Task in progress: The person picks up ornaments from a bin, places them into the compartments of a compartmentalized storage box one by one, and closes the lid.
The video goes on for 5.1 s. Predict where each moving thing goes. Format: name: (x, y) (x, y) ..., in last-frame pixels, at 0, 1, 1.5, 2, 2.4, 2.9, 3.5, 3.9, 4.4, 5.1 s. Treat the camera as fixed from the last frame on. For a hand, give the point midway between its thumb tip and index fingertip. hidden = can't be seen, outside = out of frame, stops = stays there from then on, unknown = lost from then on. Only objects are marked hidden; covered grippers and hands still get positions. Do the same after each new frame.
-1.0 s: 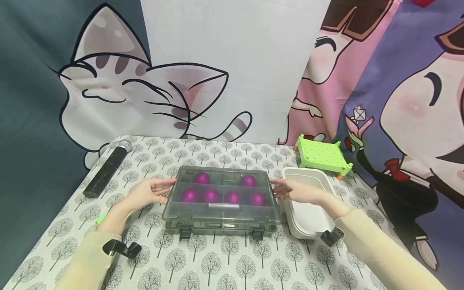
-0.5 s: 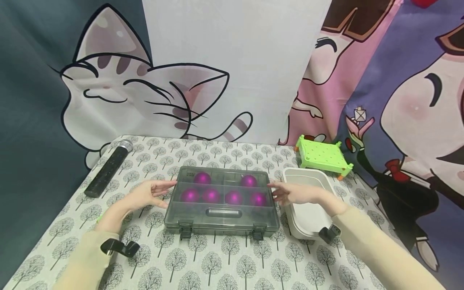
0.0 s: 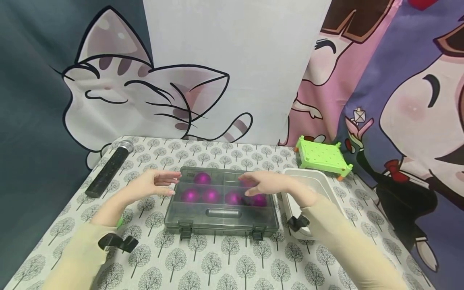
left hand: (175, 184) (178, 220) (179, 231) (181, 232) (181, 232) (182, 231) (185, 229) (185, 228) (187, 226) (227, 213)
right hand: (241, 188) (184, 219) (186, 227) (187, 230) (187, 231) (187, 226) (187, 226) (187, 226) (193, 222) (240, 214)

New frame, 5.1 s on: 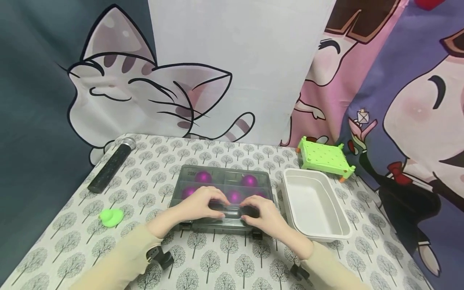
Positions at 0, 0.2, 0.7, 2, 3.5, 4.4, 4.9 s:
left hand: (226, 212) (235, 213) (245, 224) (246, 227) stops
right hand: (240, 213) (246, 215) (255, 223) (254, 231) stops

